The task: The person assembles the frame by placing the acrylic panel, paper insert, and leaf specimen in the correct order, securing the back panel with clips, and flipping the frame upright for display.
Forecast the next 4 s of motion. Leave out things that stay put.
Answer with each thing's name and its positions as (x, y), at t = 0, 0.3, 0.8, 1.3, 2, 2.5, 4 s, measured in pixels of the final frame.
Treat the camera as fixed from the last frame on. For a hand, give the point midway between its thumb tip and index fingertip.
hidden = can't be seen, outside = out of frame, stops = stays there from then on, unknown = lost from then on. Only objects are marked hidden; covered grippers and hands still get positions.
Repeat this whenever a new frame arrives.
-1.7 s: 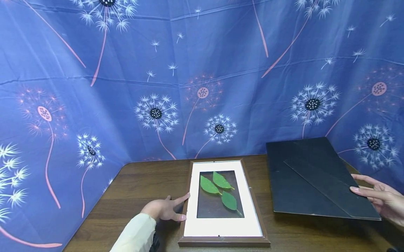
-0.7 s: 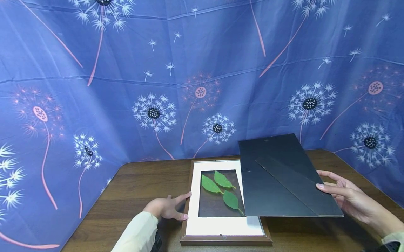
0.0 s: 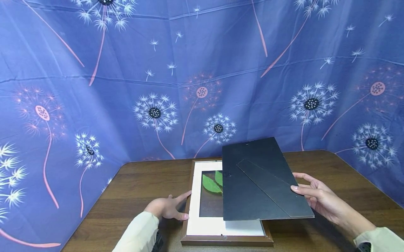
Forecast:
black back panel with stand: (261, 178) (251, 181) (237, 186) (230, 189) (225, 191) (222, 193) (224, 195)
right hand: (299, 182) (288, 183) (271, 186) (262, 188) (256, 190) (254, 194) (254, 199)

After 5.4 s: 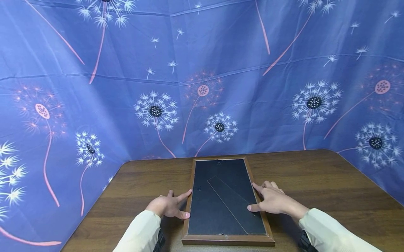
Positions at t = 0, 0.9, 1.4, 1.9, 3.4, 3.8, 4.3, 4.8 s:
right hand: (255, 197) (260, 195) (260, 195) (257, 196) (238, 224) (237, 224) (237, 216) (236, 218)

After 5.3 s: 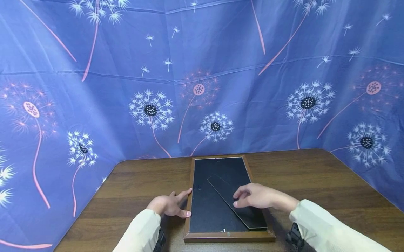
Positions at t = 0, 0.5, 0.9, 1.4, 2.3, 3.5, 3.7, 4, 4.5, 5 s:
right hand: (239, 204) (260, 194) (261, 196) (262, 197) (262, 198) (258, 187) (255, 181) (251, 178) stops

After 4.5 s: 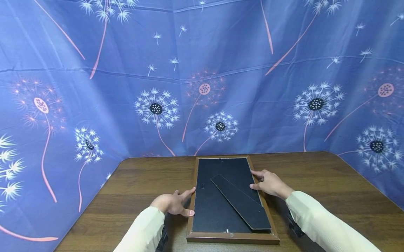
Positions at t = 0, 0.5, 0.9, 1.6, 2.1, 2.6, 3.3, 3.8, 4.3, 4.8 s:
right hand: (255, 179) (256, 180) (255, 182) (253, 182) (253, 182) (249, 181) (233, 170) (227, 162) stops

